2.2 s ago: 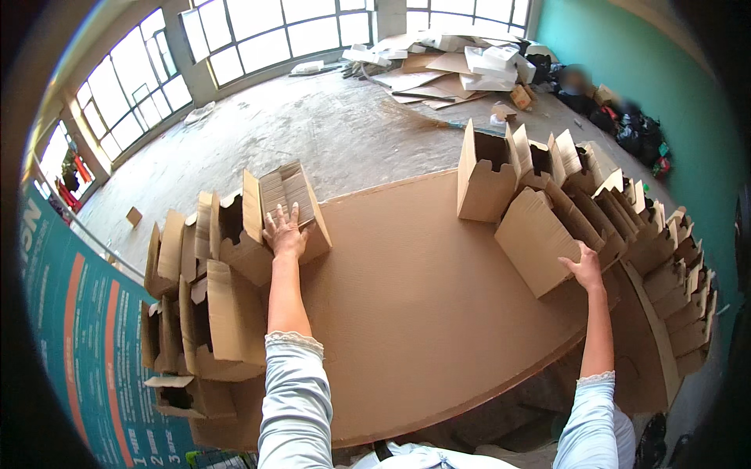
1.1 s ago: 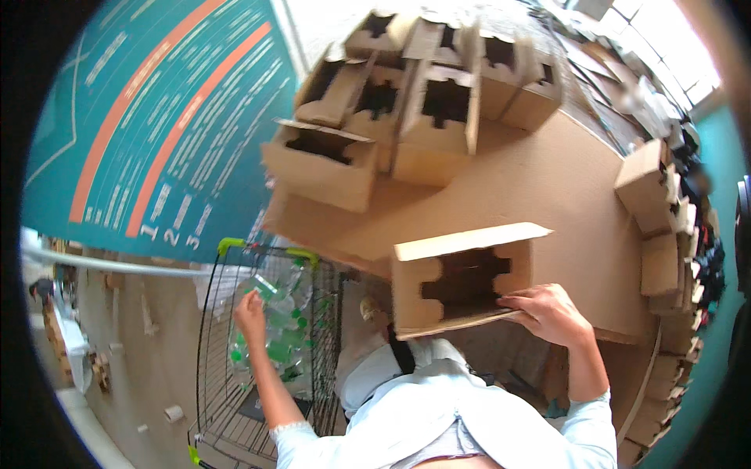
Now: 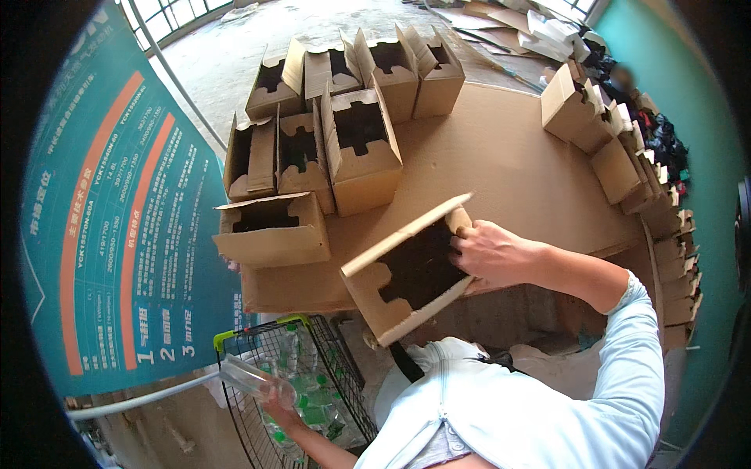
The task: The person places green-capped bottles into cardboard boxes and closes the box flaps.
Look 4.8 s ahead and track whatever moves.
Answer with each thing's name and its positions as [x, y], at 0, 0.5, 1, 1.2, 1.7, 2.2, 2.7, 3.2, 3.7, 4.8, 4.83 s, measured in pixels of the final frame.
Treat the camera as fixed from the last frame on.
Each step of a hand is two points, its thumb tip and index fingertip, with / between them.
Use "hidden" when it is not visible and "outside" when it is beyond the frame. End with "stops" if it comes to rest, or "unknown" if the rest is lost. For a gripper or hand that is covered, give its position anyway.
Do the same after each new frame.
brown cardboard box: [408, 271] [452, 250] [438, 233] [432, 236] [421, 238] [421, 243] [423, 238] [438, 238] [441, 221] [431, 235] [434, 234]
clear green-capped bottle: [256, 382] [436, 220] [428, 259] [433, 251] [433, 251] [433, 251] [433, 251] hidden hidden hidden hidden
clear green-capped bottle: hidden hidden hidden hidden hidden [316, 415] [275, 398] [454, 230] [428, 247] hidden hidden
left hand: [272, 389]/[259, 378] [433, 268]/[413, 223] [408, 276]/[408, 267] [426, 254]/[438, 238] [331, 415]/[312, 406] [366, 412]/[344, 399] [274, 395]/[239, 391] [459, 256]/[460, 197] [430, 264]/[422, 250] [402, 296]/[398, 226] [400, 296]/[398, 226]
right hand: [468, 290]/[474, 262] [473, 273]/[480, 259] [472, 267]/[481, 256] [474, 265]/[486, 254] [480, 259]/[488, 245] [487, 256]/[496, 243] [484, 262]/[493, 249] [475, 265]/[485, 251] [471, 261]/[483, 248] [464, 251]/[474, 206] [465, 259]/[483, 212]

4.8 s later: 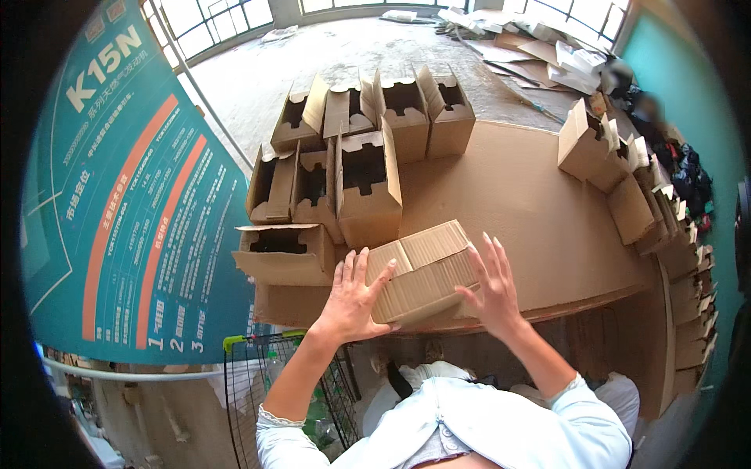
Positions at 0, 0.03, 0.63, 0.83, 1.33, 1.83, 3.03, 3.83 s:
brown cardboard box: [420, 272] [423, 272] [436, 262] [454, 245] [499, 178] [496, 124] [494, 118] [494, 118]
brown cardboard box: [634, 210] [634, 210] [634, 210] [634, 210] [634, 210] [634, 210] [535, 211] [475, 271]
left hand: [394, 324]/[395, 261] [392, 324]/[395, 261] [413, 335]/[434, 292] [457, 310]/[461, 272] [498, 221]/[503, 193] [496, 134]/[497, 123] [443, 297]/[434, 266] [305, 359]/[297, 336]
right hand: [456, 289]/[468, 248] [456, 298]/[474, 255] [451, 284]/[469, 247] [477, 250]/[492, 215] [526, 199]/[514, 188] [580, 238]/[576, 225] [549, 253]/[545, 249] [533, 324]/[501, 269]

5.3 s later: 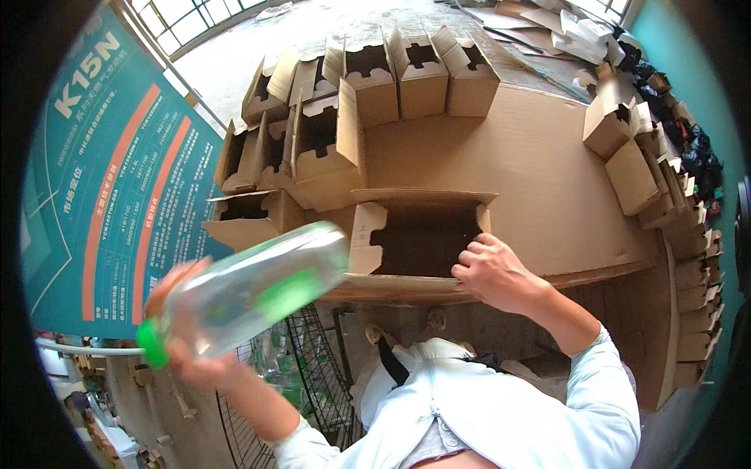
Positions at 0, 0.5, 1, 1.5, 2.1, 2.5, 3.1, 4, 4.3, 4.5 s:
brown cardboard box: [420, 242] [417, 248] [419, 242] [433, 244] [442, 246] [435, 241] [418, 246] [418, 240] [419, 244] [421, 238]
clear green-capped bottle: [249, 293] [357, 265] [420, 247] stops
clear green-capped bottle: hidden hidden hidden hidden hidden [292, 354] [208, 355] [421, 270] [422, 268] hidden
left hand: [170, 349]/[178, 272] [426, 268]/[425, 260] [312, 253]/[328, 231] [313, 375]/[308, 377] [325, 364]/[314, 362] [298, 355]/[307, 356] [229, 394]/[248, 390] [394, 260]/[391, 256] [371, 305]/[362, 269] [369, 262]/[352, 194]
right hand: [462, 280]/[464, 274] [459, 291]/[463, 291] [460, 283]/[469, 281] [471, 284]/[482, 279] [479, 283]/[486, 272] [475, 280]/[481, 269] [460, 290]/[470, 290] [448, 288]/[452, 279] [456, 298]/[460, 263] [459, 267]/[486, 206]

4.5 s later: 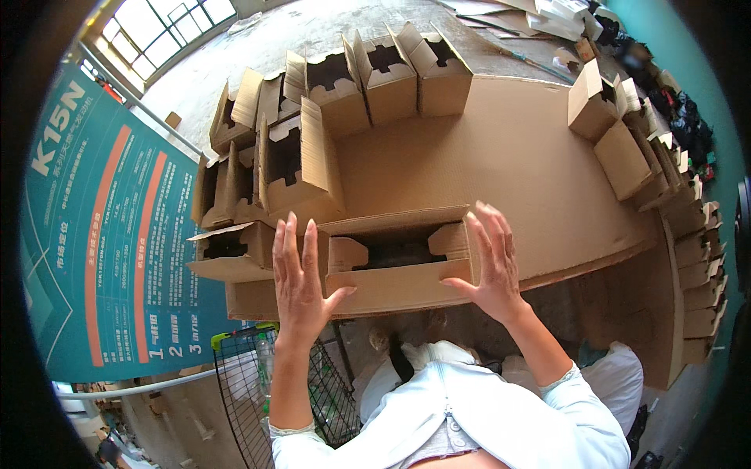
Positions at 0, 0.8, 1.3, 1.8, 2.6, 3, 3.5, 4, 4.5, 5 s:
brown cardboard box: [399, 260] [402, 263] [409, 237] [496, 160] [484, 68] stops
brown cardboard box: [625, 161] [625, 161] [625, 161] [625, 161] [625, 161] [624, 165] [506, 176] [385, 259] [396, 264] [396, 263]
left hand: [350, 289]/[320, 228] [368, 311]/[377, 248] [380, 304]/[397, 251] [501, 218]/[497, 174] [502, 83]/[479, 61] [513, 106]/[499, 73] [293, 316]/[291, 312] [317, 394]/[302, 394] [324, 394]/[320, 386] [317, 392]/[299, 382]
right hand: [443, 284]/[463, 222] [441, 308]/[424, 255] [465, 253]/[442, 208] [519, 195]/[528, 156] [618, 249]/[638, 220] [623, 176]/[632, 166] [534, 210]/[537, 208] [423, 291]/[411, 283] [428, 297]/[431, 292] [431, 298]/[432, 294]

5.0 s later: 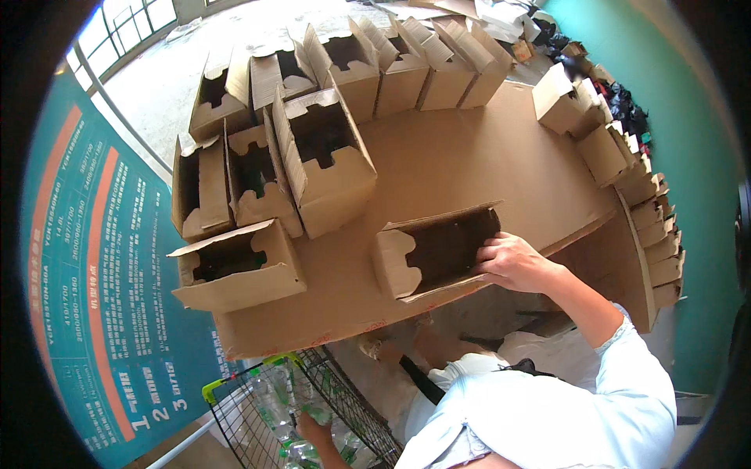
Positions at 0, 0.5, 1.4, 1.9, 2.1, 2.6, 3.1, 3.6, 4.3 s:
brown cardboard box: [439, 252] [447, 257] [454, 239] [437, 257] [434, 253] [437, 232] [377, 141] [376, 137] [371, 141]
clear green-capped bottle: [307, 413] [268, 396] [457, 242] hidden hidden hidden hidden hidden hidden
left hand: [328, 420]/[305, 414] outside/[200, 424] [433, 257]/[409, 211] [420, 277]/[405, 238] [426, 293]/[427, 243] [455, 282]/[450, 250] [411, 181]/[400, 151] [398, 155]/[369, 141] [383, 175]/[368, 149]
right hand: [486, 278]/[485, 275] [489, 280]/[489, 279] [490, 270]/[491, 232] [464, 278]/[454, 221] [467, 273]/[444, 224] [465, 239]/[459, 221] [413, 147]/[391, 146] [531, 135]/[542, 121] [541, 106]/[548, 108]

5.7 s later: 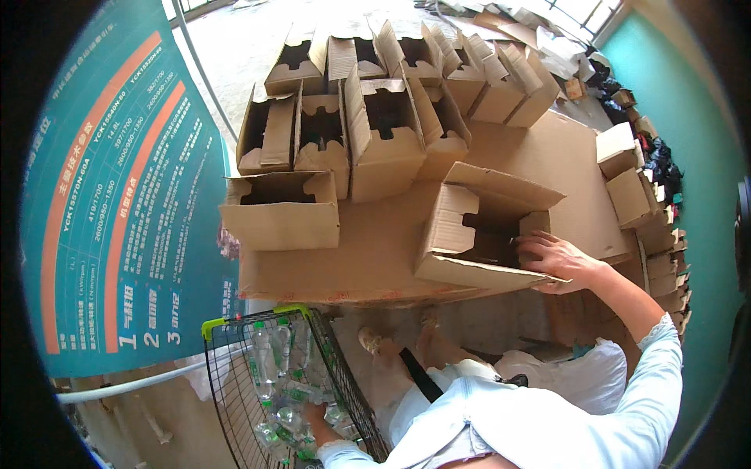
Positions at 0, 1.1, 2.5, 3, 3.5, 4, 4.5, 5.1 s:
brown cardboard box: [490, 230] [492, 229] [492, 229] [494, 236] [492, 239] [489, 234] [504, 234] [519, 221]
clear green-capped bottle: [303, 396] [248, 402] [501, 227] stops
clear green-capped bottle: hidden hidden hidden [273, 343] [271, 344] [260, 400] [530, 202] [510, 230]
left hand: [326, 402]/[307, 400] [298, 404]/[261, 377] [273, 316]/[270, 302] [275, 351]/[254, 340] [282, 353]/[266, 356] [259, 396]/[263, 372] [529, 239]/[518, 190] [497, 267]/[478, 231]
right hand: [538, 286]/[525, 270] [538, 277]/[522, 267] [544, 271]/[538, 261] [561, 272]/[548, 262] [562, 277]/[543, 262] [548, 278]/[537, 261] [536, 272]/[533, 257] [536, 253]/[543, 235]

